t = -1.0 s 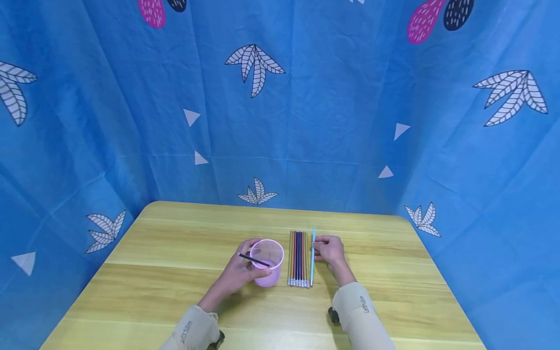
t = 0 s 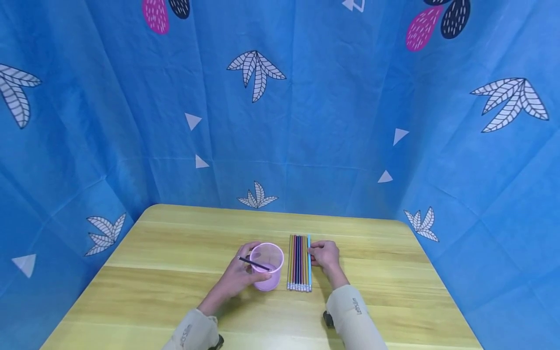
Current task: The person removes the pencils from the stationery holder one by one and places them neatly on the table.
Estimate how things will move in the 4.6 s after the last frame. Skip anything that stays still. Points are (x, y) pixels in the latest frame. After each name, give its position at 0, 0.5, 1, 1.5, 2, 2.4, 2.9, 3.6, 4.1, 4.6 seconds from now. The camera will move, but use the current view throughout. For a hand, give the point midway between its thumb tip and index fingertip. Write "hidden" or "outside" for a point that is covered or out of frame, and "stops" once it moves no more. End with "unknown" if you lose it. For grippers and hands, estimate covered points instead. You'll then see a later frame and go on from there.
right hand: (310, 247) (310, 247) (310, 248) (314, 244) (303, 235) (285, 235) (259, 250) (252, 259) (252, 257) (255, 249)

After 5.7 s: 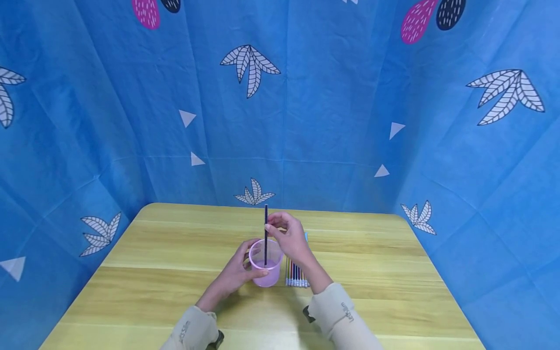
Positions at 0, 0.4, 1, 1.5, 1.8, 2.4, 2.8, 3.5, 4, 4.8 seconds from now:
dark navy pencil: (266, 236) (271, 233) (284, 224) (295, 222) (301, 224) (310, 229) (315, 233) (318, 244) (316, 252) (314, 257)
right hand: (268, 222) (274, 219) (289, 209) (301, 207) (306, 208) (315, 212) (318, 216) (321, 226) (320, 234) (315, 241)

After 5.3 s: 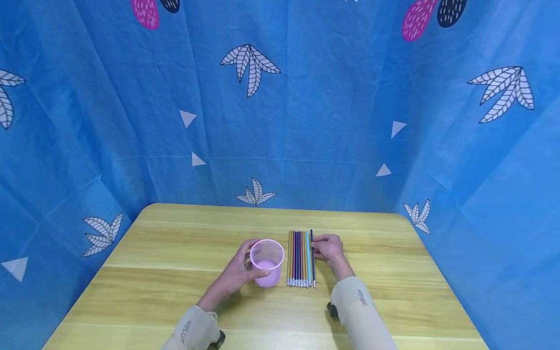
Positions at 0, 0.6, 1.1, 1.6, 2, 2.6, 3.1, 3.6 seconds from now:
left hand: (267, 254) (268, 254) (268, 254) (267, 254) (267, 254) (267, 253) (252, 240) (213, 233)
right hand: (314, 242) (313, 242) (312, 243) (312, 242) (312, 243) (312, 241) (322, 238) (352, 234)

